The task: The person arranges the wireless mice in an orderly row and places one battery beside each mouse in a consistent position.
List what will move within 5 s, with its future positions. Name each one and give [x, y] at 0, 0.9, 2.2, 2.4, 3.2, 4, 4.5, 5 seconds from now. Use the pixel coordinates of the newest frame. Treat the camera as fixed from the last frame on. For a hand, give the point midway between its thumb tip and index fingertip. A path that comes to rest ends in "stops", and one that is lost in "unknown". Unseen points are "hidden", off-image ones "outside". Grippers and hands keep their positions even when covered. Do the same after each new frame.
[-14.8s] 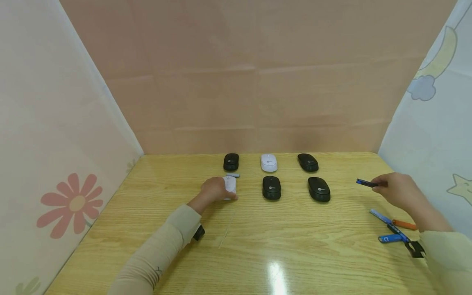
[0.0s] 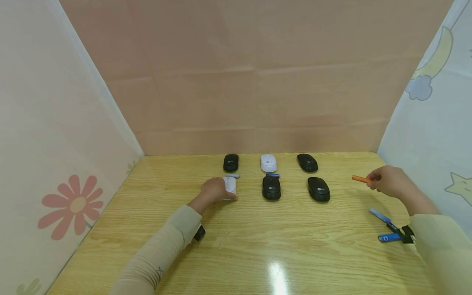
orange battery: [361, 179] [335, 170] [316, 173] stops
right hand: [377, 186] [347, 175] [327, 177] [327, 177] [326, 177] [327, 176] [327, 176] [335, 175]

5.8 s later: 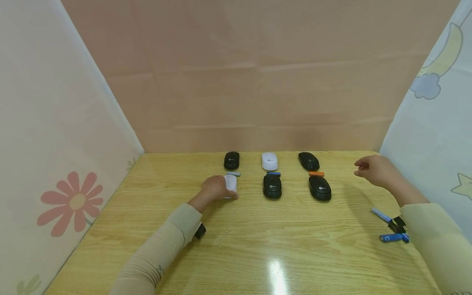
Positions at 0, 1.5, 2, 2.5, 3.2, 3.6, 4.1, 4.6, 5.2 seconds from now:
light blue battery: [381, 216] [381, 216] [381, 216] [381, 214] hidden hidden [374, 198] [353, 192] [318, 188]

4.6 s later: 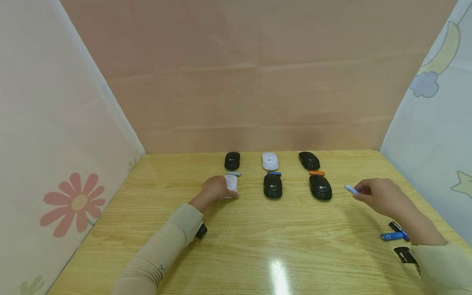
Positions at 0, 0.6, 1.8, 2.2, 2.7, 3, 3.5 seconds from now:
light blue battery: [353, 191] [319, 188] [266, 200] [252, 204] [236, 205] [232, 205] [230, 205]
right hand: [361, 197] [324, 195] [272, 207] [257, 210] [243, 211] [239, 210] [237, 208]

